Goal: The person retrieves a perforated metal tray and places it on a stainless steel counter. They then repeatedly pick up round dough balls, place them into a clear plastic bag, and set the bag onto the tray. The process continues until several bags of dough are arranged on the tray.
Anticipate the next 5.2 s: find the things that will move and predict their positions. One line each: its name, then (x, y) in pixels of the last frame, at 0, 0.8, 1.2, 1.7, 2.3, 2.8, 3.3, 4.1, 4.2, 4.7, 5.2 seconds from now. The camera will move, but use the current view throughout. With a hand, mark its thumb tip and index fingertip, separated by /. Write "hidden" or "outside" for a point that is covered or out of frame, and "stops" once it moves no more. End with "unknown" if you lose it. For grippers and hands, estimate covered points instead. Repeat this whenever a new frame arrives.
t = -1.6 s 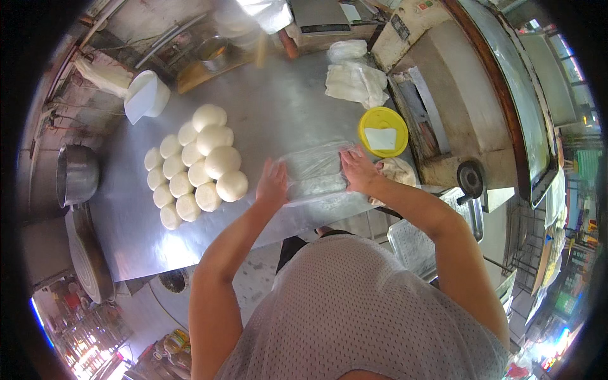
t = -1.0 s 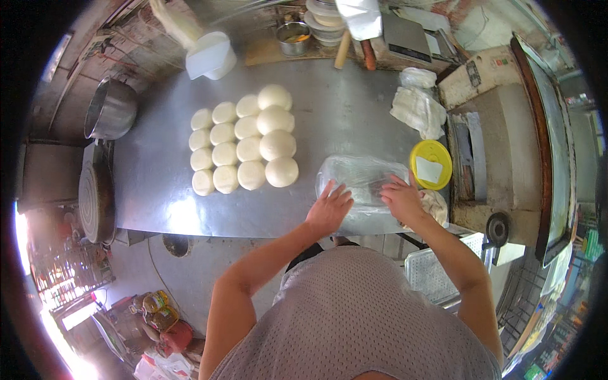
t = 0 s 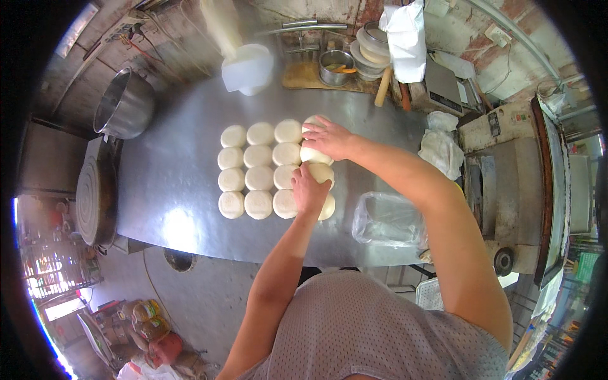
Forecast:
pair of white dough balls: (320, 188) (300, 180) (310, 161) (389, 164) (390, 147) stops
pair of white dough balls: (316, 141) (317, 144) (354, 139) (414, 179) (430, 214) (394, 227) stops
left hand: (327, 183)/(305, 162) (312, 185)/(290, 156) (327, 165)/(298, 128) (401, 156)/(388, 138) (389, 152)/(387, 128) (373, 215)/(366, 210) (378, 222)/(367, 210) (307, 199)/(310, 180) (309, 201)/(314, 183) (326, 229)/(333, 196) (320, 204)/(334, 185)
right hand: (329, 154)/(305, 144) (324, 155)/(304, 139) (347, 145)/(337, 123) (425, 165)/(405, 159) (417, 224)/(428, 195) (384, 240)/(385, 211) (396, 239)/(405, 217) (324, 173)/(329, 167) (321, 172)/(324, 167) (327, 177)/(335, 171) (337, 176)/(335, 175)

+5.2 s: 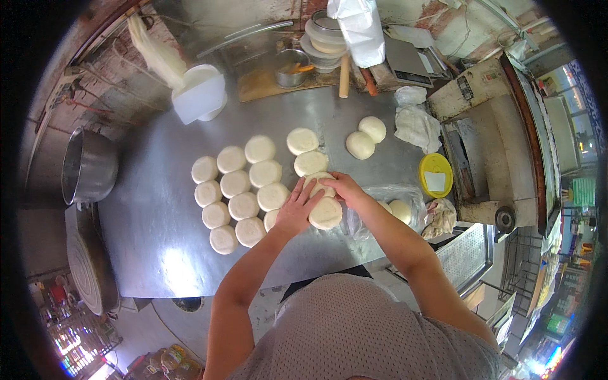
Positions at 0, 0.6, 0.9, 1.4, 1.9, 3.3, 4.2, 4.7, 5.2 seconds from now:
clear plastic bag: (382, 213) (382, 213) (382, 213) (382, 213) (382, 213) (382, 213) (382, 213) (374, 207) (405, 215)
pair of white dough balls: (323, 200) (311, 161) (309, 153) (307, 155) (307, 159) (396, 215) (396, 217) stops
pair of white dough balls: (307, 153) (307, 153) (306, 155) (305, 159) (304, 162) (398, 222) hidden hidden hidden
left hand: (313, 213)/(322, 191) (307, 168)/(308, 165) (306, 153)/(304, 160) (291, 146)/(283, 146) (299, 128)/(300, 128) (387, 211)/(375, 199) (380, 212)/(370, 200) (339, 221)/(334, 220) (360, 225)/(363, 225)
right hand: (322, 180)/(320, 179) (330, 167)/(330, 183) (322, 171)/(329, 181) (322, 175)/(327, 177) (322, 168)/(320, 167) (419, 205)/(407, 197) (405, 239)/(409, 214) (398, 247)/(395, 225) (396, 248)/(394, 224)

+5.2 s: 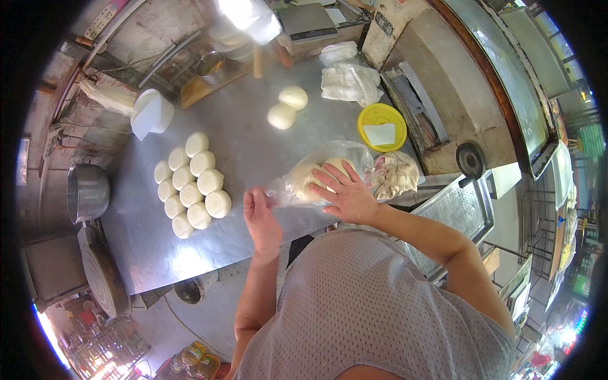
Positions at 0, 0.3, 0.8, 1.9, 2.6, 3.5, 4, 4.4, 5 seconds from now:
clear plastic bag: (318, 174) (319, 175) (322, 175) (331, 176) (328, 175) stops
left hand: (259, 192)/(265, 191) (277, 193)/(271, 183) (287, 194)/(293, 189) (314, 214)/(314, 184) (309, 202)/(307, 195) (305, 196)/(306, 185) (307, 180)/(298, 177) (306, 178)/(297, 172) (317, 221)/(311, 200)
right hand: (327, 212)/(311, 186) (327, 212)/(310, 186) (326, 212)/(310, 186) (389, 160)/(390, 141) (349, 199)/(346, 192) (349, 187)/(348, 182) (340, 174)/(343, 166) (340, 174)/(320, 168) (341, 175)/(318, 176)

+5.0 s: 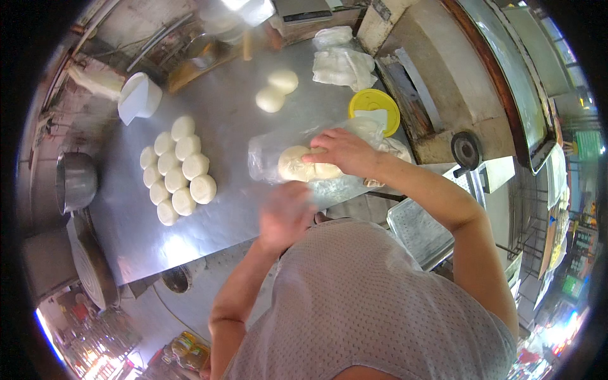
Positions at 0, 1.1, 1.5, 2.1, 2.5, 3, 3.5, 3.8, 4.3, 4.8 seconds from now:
clear plastic bag: (313, 160) (319, 160) (317, 159) (319, 162) (335, 160) (334, 159) (330, 158) (331, 159) (323, 161) (306, 162)
pair of white dough balls: (310, 163) (312, 161) (313, 159) (314, 160) (321, 157) (321, 155) (321, 158) (326, 158) (323, 160) (322, 161)
left hand: (304, 206)/(298, 184) (331, 201)/(323, 176) (313, 198)/(314, 186) (276, 173)/(275, 176) (314, 174)/(323, 158) (301, 174)/(303, 148) (308, 153)/(307, 151) (312, 149)/(311, 155) (313, 147)/(312, 150) (318, 158)/(320, 148)
right hand: (331, 160)/(306, 160) (315, 171)/(315, 167) (314, 179)/(313, 173) (316, 188)/(312, 170) (317, 190)/(313, 175) (316, 189)/(311, 176) (317, 189)/(310, 167) (325, 199)/(317, 173) (341, 150)/(338, 142) (296, 159)/(293, 158)

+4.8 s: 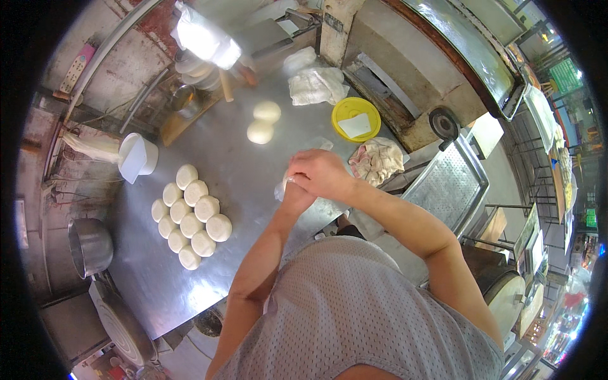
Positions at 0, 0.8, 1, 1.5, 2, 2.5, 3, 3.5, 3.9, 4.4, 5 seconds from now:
clear plastic bag: (306, 179) (321, 175) (321, 175) (322, 184) (328, 183) (326, 175) (328, 175) (325, 172) stops
left hand: (315, 173)/(314, 163) (315, 161)/(321, 165) (315, 162)/(321, 164) (316, 173)/(318, 169) (312, 177)/(313, 160) (311, 178)/(308, 180) (311, 177)/(312, 175) (308, 172)/(305, 170) (309, 171)/(312, 166) (308, 165)/(308, 164) (301, 178)/(301, 178)
right hand: (296, 178)/(293, 177) (316, 193)/(318, 203) (317, 197)/(322, 207) (317, 170)/(307, 160) (311, 166)/(316, 165) (331, 162)/(335, 161) (313, 174)/(316, 168) (316, 181)/(322, 181) (320, 168)/(318, 164) (312, 165)/(307, 163) (326, 165)/(325, 163)

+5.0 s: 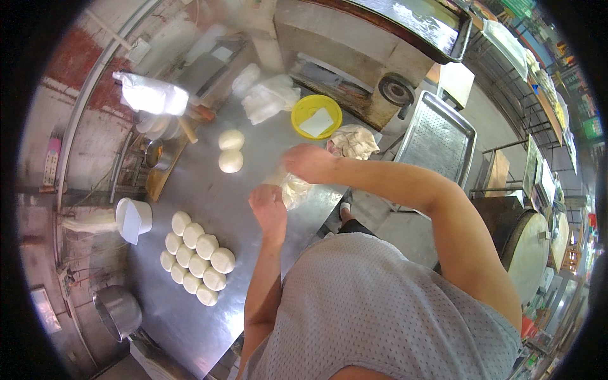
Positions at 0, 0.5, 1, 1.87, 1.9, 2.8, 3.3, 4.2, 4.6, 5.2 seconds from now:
clear plastic bag: (292, 184) (283, 193) (371, 176) (441, 100) (441, 100) (444, 97) (438, 111) stops
pair of white dough balls: (292, 185) (283, 193) (380, 172) (445, 92) (445, 92) (448, 89) (437, 107) hidden hidden hidden
thin translucent plastic bag: hidden hidden hidden hidden hidden hidden (155, 96) (159, 91) (151, 104) (134, 114)
left hand: (278, 193)/(278, 193) (263, 217)/(253, 209) (272, 218)/(268, 211) (299, 221)/(298, 219) (299, 221)/(298, 220) (301, 218)/(301, 215) (261, 239)/(260, 238) (250, 287)/(249, 284) (193, 214)/(193, 209) (148, 131)/(151, 123)
right hand: (298, 173)/(296, 171) (291, 190)/(288, 187) (386, 181)/(373, 172) (450, 103)/(446, 100) (450, 102)/(446, 99) (454, 114)/(452, 102) (374, 197)/(377, 195) (175, 91)/(181, 80) (161, 92)/(168, 94) (156, 130)/(151, 123)

